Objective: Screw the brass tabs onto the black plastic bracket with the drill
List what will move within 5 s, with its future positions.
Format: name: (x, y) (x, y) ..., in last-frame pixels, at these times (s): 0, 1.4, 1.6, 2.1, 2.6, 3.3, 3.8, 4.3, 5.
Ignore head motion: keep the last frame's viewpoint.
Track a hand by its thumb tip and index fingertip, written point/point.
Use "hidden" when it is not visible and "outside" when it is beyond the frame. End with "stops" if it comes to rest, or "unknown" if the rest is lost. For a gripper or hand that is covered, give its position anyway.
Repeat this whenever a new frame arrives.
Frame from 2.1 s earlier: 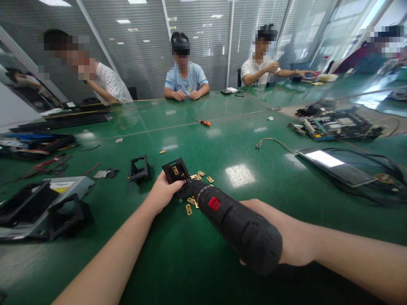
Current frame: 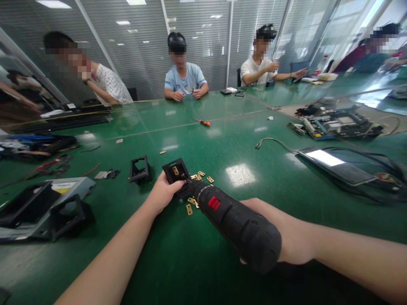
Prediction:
black cordless drill with red switch: (235, 223) (234, 225) (235, 224) (234, 225) (235, 224) (242, 220) stops
right hand: (243, 272)/(238, 243) (244, 276)/(234, 244) (243, 273)/(236, 243) (245, 276)/(233, 243) (243, 274)/(234, 243) (236, 284)/(224, 244) (251, 296)/(229, 259) (252, 291)/(237, 263) (257, 304)/(240, 265)

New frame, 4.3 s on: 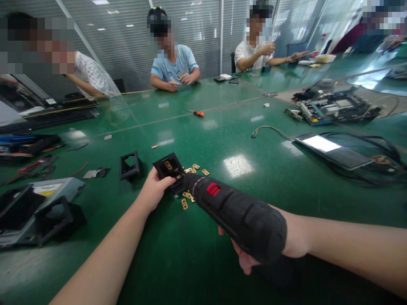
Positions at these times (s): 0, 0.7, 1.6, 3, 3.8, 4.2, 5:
black cordless drill with red switch: (237, 212) (236, 212) (232, 215) (231, 214) (231, 214) (227, 218) (233, 212)
right hand: (248, 287)/(233, 257) (254, 301)/(235, 259) outside/(232, 256) outside/(235, 259) outside/(233, 263) outside/(235, 255) outside/(239, 262)

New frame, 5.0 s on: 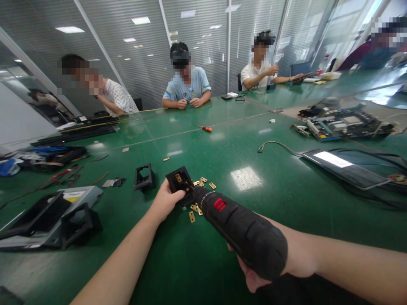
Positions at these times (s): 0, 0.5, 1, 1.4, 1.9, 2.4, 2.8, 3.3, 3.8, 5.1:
right hand: outside/(246, 279) outside/(248, 278) outside/(244, 269) outside/(243, 264) outside/(241, 261) outside/(238, 262) outside/(239, 260) outside/(239, 263) outside/(234, 266) outside/(225, 256)

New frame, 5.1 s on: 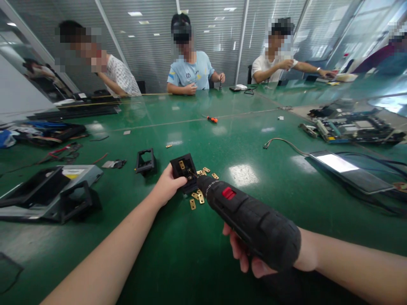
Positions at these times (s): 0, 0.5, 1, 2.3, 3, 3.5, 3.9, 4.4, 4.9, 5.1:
right hand: (257, 298)/(225, 243) (263, 304)/(224, 238) (262, 304)/(227, 243) (256, 299)/(226, 242) outside/(237, 247) outside/(230, 244) outside/(240, 248) outside/(234, 247) (254, 295)/(231, 244) outside/(236, 250)

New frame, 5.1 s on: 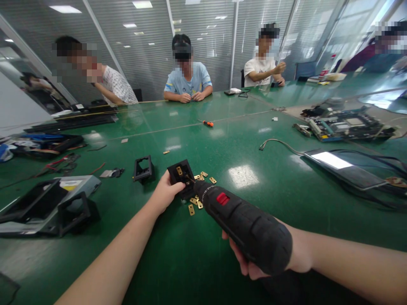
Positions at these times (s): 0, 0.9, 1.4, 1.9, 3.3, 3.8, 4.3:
right hand: outside/(235, 255) (249, 295)/(232, 253) (245, 281)/(229, 251) outside/(229, 248) outside/(234, 249) stops

